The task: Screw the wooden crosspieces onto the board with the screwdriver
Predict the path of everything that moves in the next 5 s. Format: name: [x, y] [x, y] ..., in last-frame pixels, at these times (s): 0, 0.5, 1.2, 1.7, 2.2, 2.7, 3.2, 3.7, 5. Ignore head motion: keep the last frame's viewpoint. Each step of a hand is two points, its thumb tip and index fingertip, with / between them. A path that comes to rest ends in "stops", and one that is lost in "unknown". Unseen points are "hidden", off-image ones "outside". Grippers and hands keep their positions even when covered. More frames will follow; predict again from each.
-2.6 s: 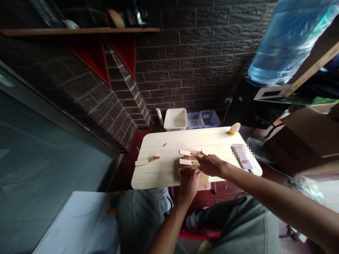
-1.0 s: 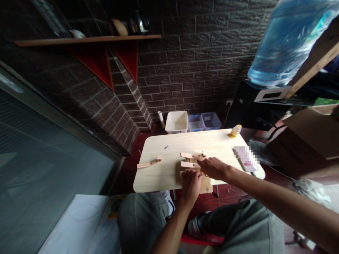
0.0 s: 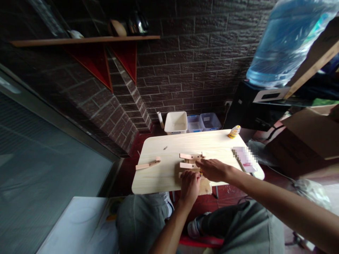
right hand: [204, 172]/[197, 165] [203, 171]/[198, 165] [204, 171]/[200, 168] [204, 170]/[198, 165] [202, 172]/[197, 166] [202, 171]/[201, 165] [202, 171]/[204, 167] [204, 172]/[202, 170] [205, 174]/[201, 168]

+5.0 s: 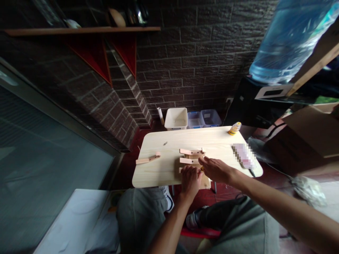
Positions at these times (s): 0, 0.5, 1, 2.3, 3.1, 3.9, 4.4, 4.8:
right hand: [204, 169]/[200, 163] [204, 169]/[203, 162] [204, 169]/[198, 168] [202, 168]/[203, 162] [203, 171]/[203, 164] [202, 169]/[201, 162] [205, 173]/[200, 171] [201, 170]/[202, 164]

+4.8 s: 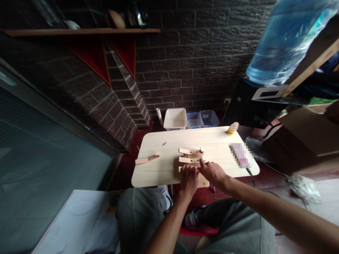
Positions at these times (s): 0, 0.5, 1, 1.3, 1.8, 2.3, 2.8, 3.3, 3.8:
right hand: [200, 168]/[201, 163] [204, 171]/[200, 170] [204, 170]/[199, 166] [202, 169]/[200, 166] [204, 169]/[198, 166] [204, 168]/[199, 161] [202, 169]/[201, 164] [203, 169]/[197, 165] [202, 169]/[197, 167]

